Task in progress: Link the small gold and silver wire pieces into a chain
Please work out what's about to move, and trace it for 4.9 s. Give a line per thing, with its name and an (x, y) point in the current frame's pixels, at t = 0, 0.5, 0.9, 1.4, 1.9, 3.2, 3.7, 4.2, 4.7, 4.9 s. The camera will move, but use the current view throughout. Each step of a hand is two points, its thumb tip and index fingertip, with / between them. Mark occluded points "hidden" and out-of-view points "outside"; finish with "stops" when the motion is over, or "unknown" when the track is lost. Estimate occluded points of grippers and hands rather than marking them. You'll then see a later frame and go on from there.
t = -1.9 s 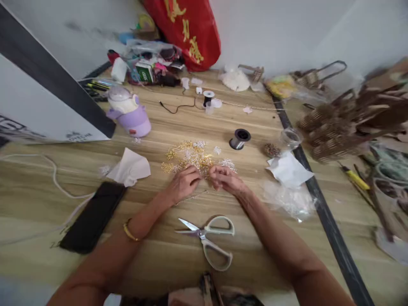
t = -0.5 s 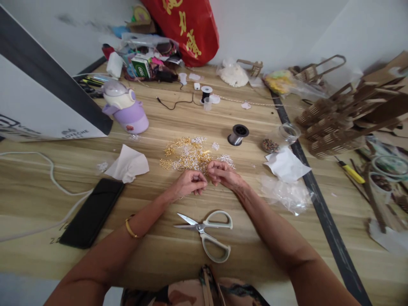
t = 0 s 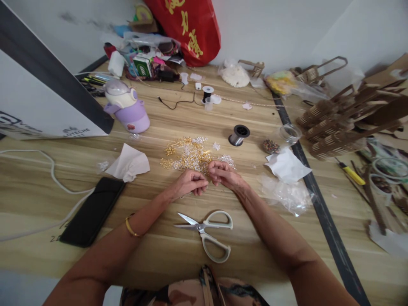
left hand: (211, 183)/(205, 189) (211, 183)/(206, 190) (210, 183)/(206, 189) (209, 192)/(208, 189) (209, 195)/(207, 192) (211, 187)/(205, 191) (210, 189)/(206, 190) (210, 190)/(207, 191) (211, 187)/(206, 191) (210, 186)/(205, 192)

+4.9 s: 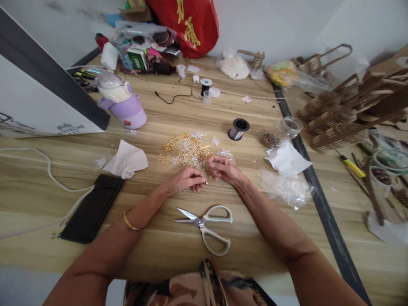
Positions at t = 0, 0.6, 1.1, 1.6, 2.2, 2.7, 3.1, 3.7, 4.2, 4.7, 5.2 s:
left hand: (209, 182)/(204, 188) (210, 186)/(207, 186) (209, 186)/(206, 186) (209, 185)/(209, 184) (208, 180)/(207, 186) (208, 180)/(207, 185) (209, 181)/(207, 186) (209, 181)/(207, 186) (209, 184)/(210, 182) (209, 184)/(209, 185) (200, 170)/(198, 173)

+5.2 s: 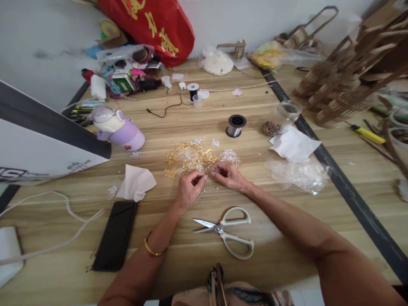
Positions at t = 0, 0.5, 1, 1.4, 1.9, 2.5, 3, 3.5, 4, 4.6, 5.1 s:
left hand: (206, 177)/(206, 180) (195, 168)/(196, 170) (195, 169)/(196, 168) (194, 169)/(196, 169) (198, 176)/(200, 179) (198, 172)/(200, 173) (191, 166)/(192, 166) (191, 166)/(192, 166) (196, 169)/(197, 166) (198, 172)/(200, 172) (194, 169)/(196, 167)

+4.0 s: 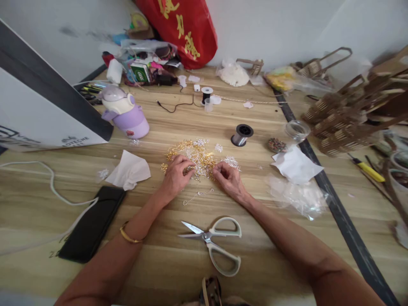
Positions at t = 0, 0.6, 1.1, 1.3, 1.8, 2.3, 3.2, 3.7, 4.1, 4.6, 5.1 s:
small silver bead: hidden hidden hidden hidden hidden hidden hidden (201, 139) (200, 159) (203, 169) (204, 169)
left hand: (194, 169)/(196, 166) (196, 172)/(198, 173) (193, 168)/(195, 167) (193, 168)/(194, 166) (193, 165)/(194, 165) (197, 147)/(199, 149) (200, 143)/(202, 146) (203, 140)/(203, 141) (204, 161)/(201, 160) (206, 170)/(201, 169) (207, 171)/(204, 169)

